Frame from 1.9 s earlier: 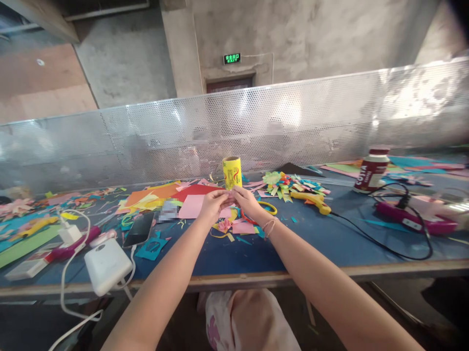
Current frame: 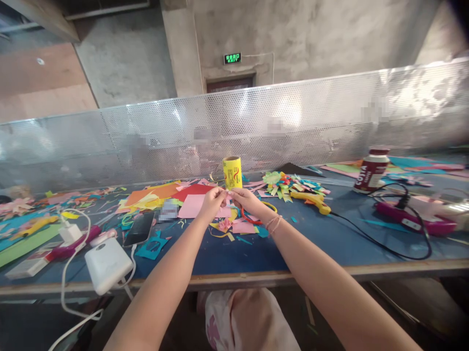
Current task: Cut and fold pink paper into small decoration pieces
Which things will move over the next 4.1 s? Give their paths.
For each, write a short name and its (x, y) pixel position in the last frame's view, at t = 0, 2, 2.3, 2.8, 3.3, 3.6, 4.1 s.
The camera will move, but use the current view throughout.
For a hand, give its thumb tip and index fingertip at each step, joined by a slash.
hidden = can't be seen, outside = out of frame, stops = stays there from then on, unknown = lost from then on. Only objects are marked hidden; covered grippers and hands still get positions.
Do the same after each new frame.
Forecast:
red and yellow scissors: (265, 209) (270, 183) (260, 187) (278, 208) stops
small pink paper piece: hidden (233, 193) (228, 197) (219, 199) (218, 204) stops
small pink paper piece: hidden (244, 204) (244, 204) (241, 203) (237, 194) (234, 188) (230, 189)
left hand: (230, 190)/(225, 198) (227, 197)/(223, 198) (222, 199)/(221, 199) (216, 198)/(215, 194) (220, 198)/(219, 194) (226, 197)/(223, 194) (223, 193)/(223, 197)
right hand: (229, 191)/(235, 201) (264, 178)/(269, 179) (264, 194)/(263, 187) (239, 204)/(249, 196) unknown

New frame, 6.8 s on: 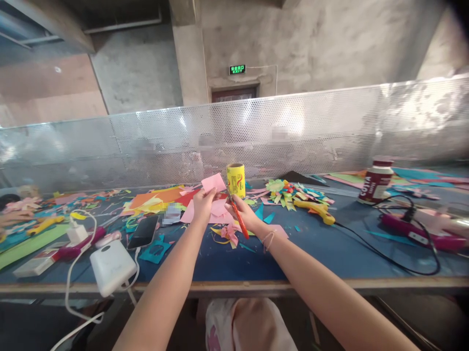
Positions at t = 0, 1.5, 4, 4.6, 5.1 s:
small pink paper piece: (213, 183) (215, 185) (214, 182) (220, 184) (223, 185)

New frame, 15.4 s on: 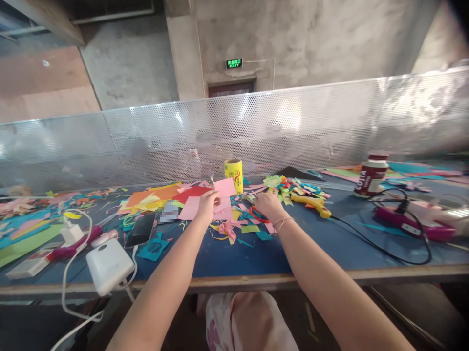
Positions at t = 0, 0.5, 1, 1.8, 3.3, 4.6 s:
small pink paper piece: (224, 188) (231, 194) stops
left hand: (222, 192)/(219, 192) (225, 197)/(224, 194) (228, 195)/(225, 193) (228, 194)/(226, 193) (234, 196)/(230, 198) (228, 194)/(227, 195)
right hand: (254, 199)/(253, 201) (237, 195)/(239, 191) (236, 193)/(236, 191) (235, 193)/(236, 189) (234, 197)/(232, 198) (235, 196)/(240, 194)

